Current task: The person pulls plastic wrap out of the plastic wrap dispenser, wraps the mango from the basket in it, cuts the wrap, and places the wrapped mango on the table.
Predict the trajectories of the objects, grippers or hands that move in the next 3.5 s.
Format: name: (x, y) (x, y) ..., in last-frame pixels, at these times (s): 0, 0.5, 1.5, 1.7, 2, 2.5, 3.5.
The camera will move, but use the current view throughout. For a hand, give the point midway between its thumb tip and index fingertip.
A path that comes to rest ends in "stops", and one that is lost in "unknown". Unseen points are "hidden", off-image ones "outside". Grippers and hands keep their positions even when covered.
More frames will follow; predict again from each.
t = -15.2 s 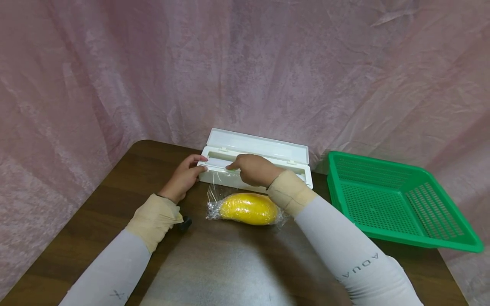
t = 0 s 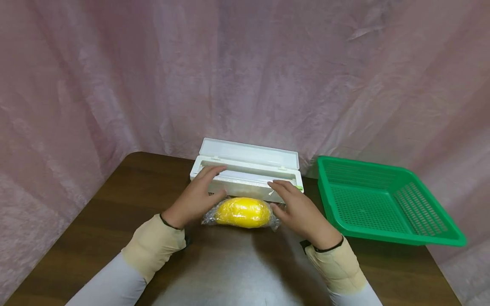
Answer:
left hand: (226, 178) (237, 196) (234, 211) (235, 211) (235, 209) (233, 208) (228, 201)
right hand: (267, 193) (257, 201) (255, 210) (257, 210) (257, 208) (258, 206) (255, 205)

